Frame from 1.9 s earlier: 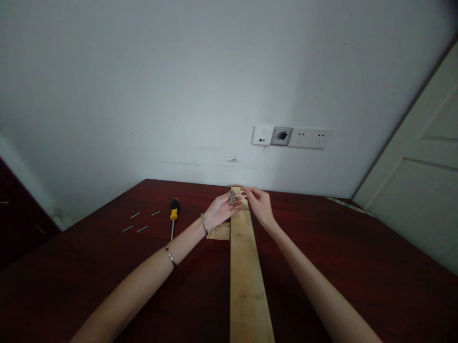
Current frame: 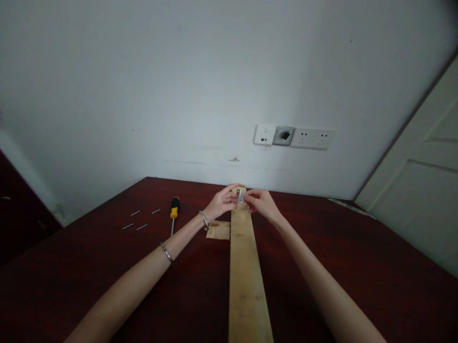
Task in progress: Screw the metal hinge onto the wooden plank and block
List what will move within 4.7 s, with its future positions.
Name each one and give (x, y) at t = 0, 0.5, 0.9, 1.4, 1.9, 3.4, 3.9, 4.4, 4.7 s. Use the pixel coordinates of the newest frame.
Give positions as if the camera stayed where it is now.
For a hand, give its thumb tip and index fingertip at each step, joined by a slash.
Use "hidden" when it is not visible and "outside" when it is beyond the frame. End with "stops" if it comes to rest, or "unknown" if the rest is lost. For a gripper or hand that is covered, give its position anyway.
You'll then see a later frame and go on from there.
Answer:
metal hinge: (240, 197) (239, 200) (236, 200) (235, 202) (233, 204) (230, 230) stops
left hand: (239, 208)/(240, 187) (235, 208)/(241, 193) (234, 209)/(240, 194) (232, 210)/(238, 199) (230, 211)/(234, 201) (227, 240)/(228, 227) stops
right hand: (242, 197)/(241, 199) (242, 199)/(240, 195) (240, 206)/(237, 196) (238, 210)/(236, 197) (236, 212)/(234, 200) (234, 237)/(233, 225) stops

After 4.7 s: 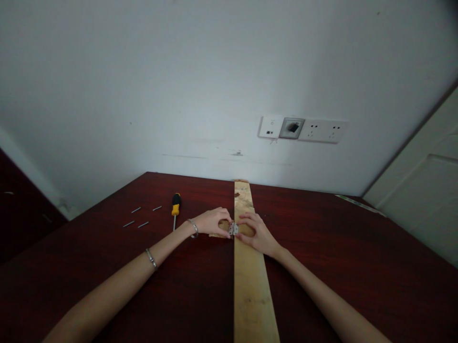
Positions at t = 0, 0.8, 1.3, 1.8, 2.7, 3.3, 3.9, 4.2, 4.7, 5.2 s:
silver screw: (157, 208) (157, 208) (157, 208) (157, 208) (157, 208) (157, 208) hidden hidden hidden (164, 198)
left hand: (229, 240)/(231, 225) (228, 242)/(233, 223) (227, 242)/(235, 218) (226, 243)/(235, 215) (227, 241)/(236, 214) (228, 239)/(235, 214) (191, 190)/(194, 186) (159, 206)/(159, 206) (155, 209)/(155, 212) (162, 200)/(162, 203)
right hand: (238, 235)/(237, 225) (238, 235)/(237, 225) (238, 235)/(238, 225) (238, 235)/(237, 225) (239, 235)/(237, 224) (238, 235)/(237, 223) (248, 224)/(245, 221) (252, 218)/(249, 219) (252, 221)/(248, 220) (250, 222)/(246, 220)

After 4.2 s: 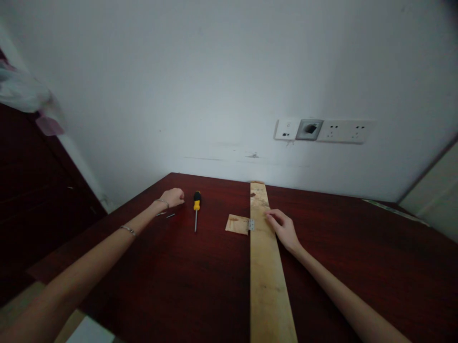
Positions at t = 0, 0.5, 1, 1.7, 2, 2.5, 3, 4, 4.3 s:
silver screw: hidden hidden (187, 194) (252, 198) (253, 201) (257, 208) (256, 213) (254, 219) (253, 219)
left hand: (182, 201)/(182, 201) (179, 203)/(178, 206) (185, 196)/(184, 198) (248, 200)/(248, 201) (250, 204)/(250, 205) (255, 210)/(254, 211) (255, 214)/(256, 215) (237, 192)/(240, 192) (237, 192)/(240, 192)
right hand: (268, 215)/(265, 216) (267, 218)/(264, 217) (266, 219)/(262, 217) (265, 219)/(260, 217) (265, 215)/(262, 214) (259, 209)/(257, 208) (258, 212)/(259, 214) (254, 216)/(253, 217) (255, 217)/(253, 218)

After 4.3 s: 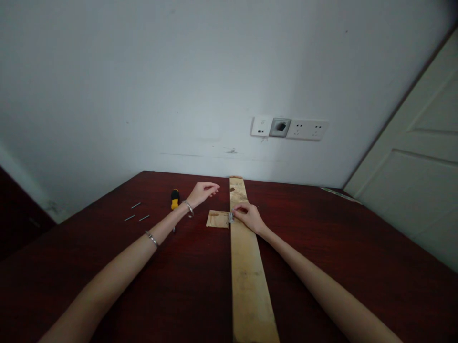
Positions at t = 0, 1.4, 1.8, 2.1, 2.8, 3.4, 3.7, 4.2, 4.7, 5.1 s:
silver screw: (144, 217) (144, 217) (144, 217) (144, 219) (151, 216) (233, 199) (234, 198) (236, 200) (236, 209) (233, 215)
left hand: (217, 188)/(220, 188) (191, 192)/(192, 194) (140, 219)/(141, 219) (139, 221)/(140, 222) (146, 218)/(146, 219) (232, 201)/(232, 202) (234, 200)/(234, 201) (235, 203)/(236, 204) (232, 200)/(233, 197) (222, 186)/(223, 188)
right hand: (235, 211)/(233, 212) (240, 205)/(236, 208) (239, 207)/(236, 209) (239, 207)/(236, 210) (238, 207)/(236, 211) (241, 205)/(238, 208) (242, 202)/(238, 202) (238, 201)/(238, 199) (235, 208)/(236, 208) (232, 216)/(232, 216)

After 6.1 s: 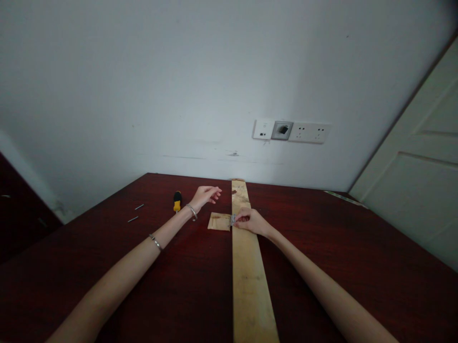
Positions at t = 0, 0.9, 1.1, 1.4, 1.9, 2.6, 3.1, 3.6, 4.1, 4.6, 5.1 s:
silver screw: (132, 219) (132, 219) (132, 219) (132, 219) (132, 221) (135, 216) (196, 185) (233, 197) (236, 199) (237, 203) (231, 211)
left hand: (220, 188)/(221, 193) (208, 182)/(211, 181) (186, 188)/(188, 185) (147, 207)/(151, 204) (129, 220)/(130, 220) (130, 218)/(129, 219) (191, 189)/(192, 190) (230, 199)/(230, 200) (234, 203)/(234, 204) (232, 215)/(233, 203) (223, 238)/(226, 217)
right hand: (234, 225)/(233, 223) (246, 208)/(242, 214) (246, 208)/(243, 214) (246, 209)/(243, 214) (245, 210)/(243, 215) (245, 211)/(243, 215) (244, 210)/(242, 215) (243, 209)/(241, 214) (238, 202)/(237, 199) (237, 204)/(238, 205) (231, 207)/(232, 208)

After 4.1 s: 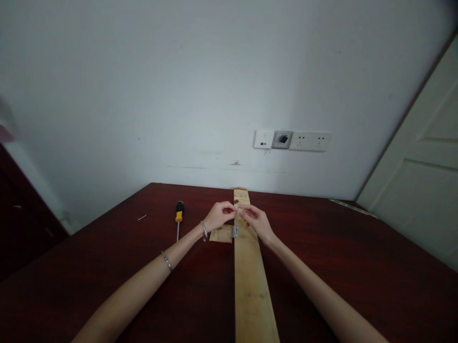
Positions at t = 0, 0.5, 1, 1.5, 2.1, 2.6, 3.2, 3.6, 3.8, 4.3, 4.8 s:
silver screw: (238, 210) (239, 214) (234, 222) (234, 223) (233, 225) stops
left hand: (236, 213)/(236, 214) (234, 225)/(236, 213) (226, 250)/(229, 227) (227, 248)/(228, 227) stops
right hand: (240, 213)/(239, 209) (239, 214)/(240, 215) (234, 217)/(234, 218) (234, 218)/(235, 220) (234, 220)/(234, 222) (233, 223)/(232, 224) stops

